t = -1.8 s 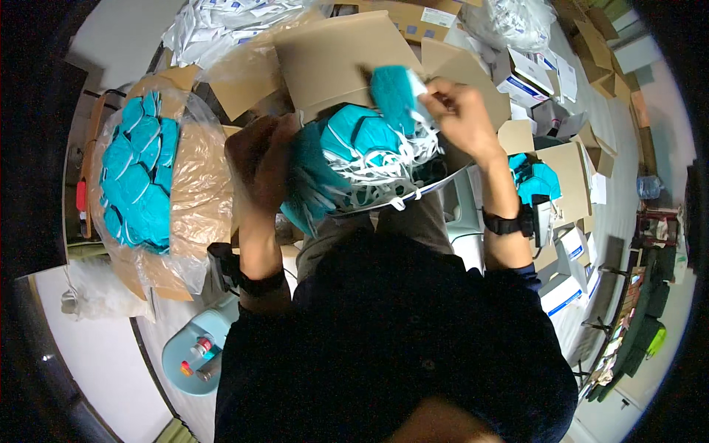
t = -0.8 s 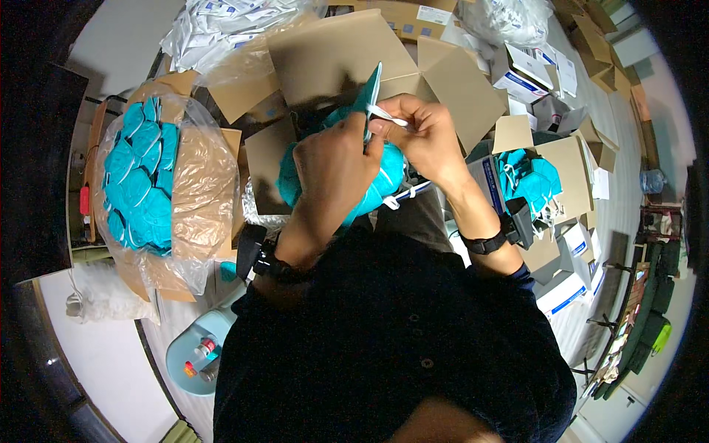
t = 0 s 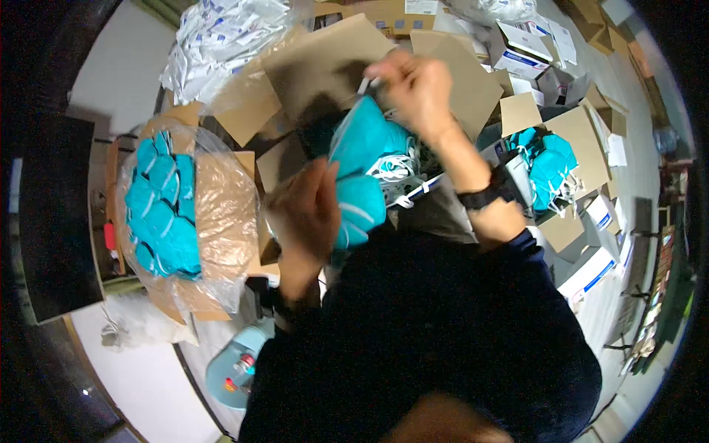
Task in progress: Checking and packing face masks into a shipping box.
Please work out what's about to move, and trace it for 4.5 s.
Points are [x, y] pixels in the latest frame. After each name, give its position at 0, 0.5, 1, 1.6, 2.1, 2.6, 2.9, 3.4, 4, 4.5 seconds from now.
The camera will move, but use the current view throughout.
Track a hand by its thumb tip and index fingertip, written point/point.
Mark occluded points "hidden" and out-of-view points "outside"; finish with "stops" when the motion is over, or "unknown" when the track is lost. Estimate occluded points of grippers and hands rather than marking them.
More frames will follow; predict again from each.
stack of teal face masks: [357, 210] [315, 219] [339, 223] [334, 211] [323, 194] [315, 207] [318, 182] [352, 135] [155, 225] [200, 239]
teal folded face mask: [360, 135] [319, 96] [332, 111] [309, 91] [293, 96] [327, 112] [349, 119] [350, 110] hidden hidden
left hand: [325, 169]/[325, 172] [282, 149]/[300, 151] [290, 148]/[307, 154] [293, 143]/[294, 134] [271, 134]/[278, 122] [296, 135]/[299, 135] [284, 118]/[307, 120] [333, 121]/[325, 109] [172, 232]/[150, 241] [204, 253]/[197, 259]
right hand: [390, 60]/[399, 68] [372, 141]/[351, 114] [357, 170]/[353, 164] [324, 165]/[329, 153] [396, 164]/[397, 170] [380, 149]/[379, 84] [371, 124]/[364, 110] [364, 134]/[367, 112] [416, 119]/[420, 84] [407, 125]/[402, 114]

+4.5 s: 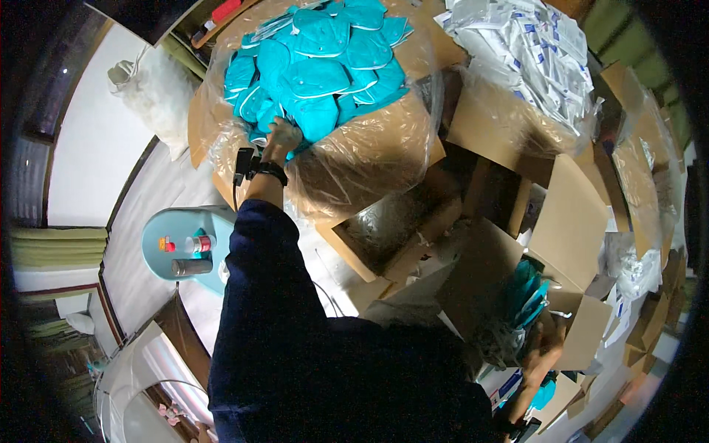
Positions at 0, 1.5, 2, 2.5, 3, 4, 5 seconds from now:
teal folded face mask: hidden [540, 328] [550, 317] [556, 324] [546, 328] [548, 304] [546, 336]
left hand: [297, 130]/[283, 124] [526, 326]/[531, 308] [550, 322]/[551, 305] [547, 328]/[549, 310] [527, 337]/[526, 331] [538, 324]/[539, 305] [531, 345]/[521, 337]
right hand: [548, 328]/[553, 315] [553, 339]/[561, 332] [522, 346]/[536, 343] [537, 341]/[539, 339] [541, 337]/[543, 340] [572, 348]/[577, 346] [566, 339]/[568, 340]

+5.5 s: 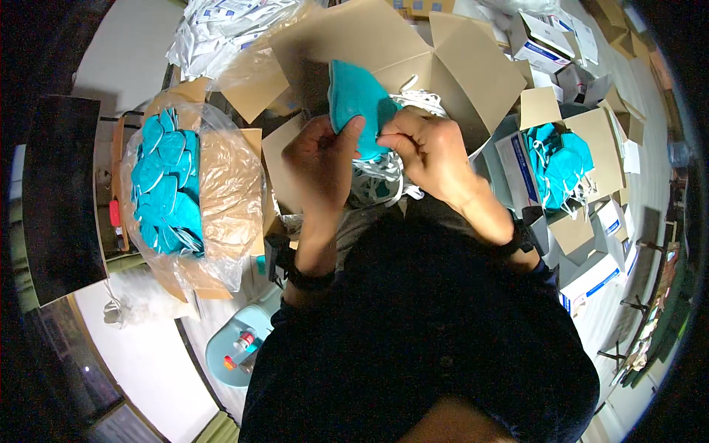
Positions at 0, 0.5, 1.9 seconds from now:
teal folded face mask: [359, 105] [273, 111] [352, 196]
left hand: [360, 120]/[352, 128] [245, 135]/[246, 128] [337, 129]/[328, 135]
right hand: [383, 147]/[391, 138] [393, 119]/[395, 99] [398, 103]/[401, 91]

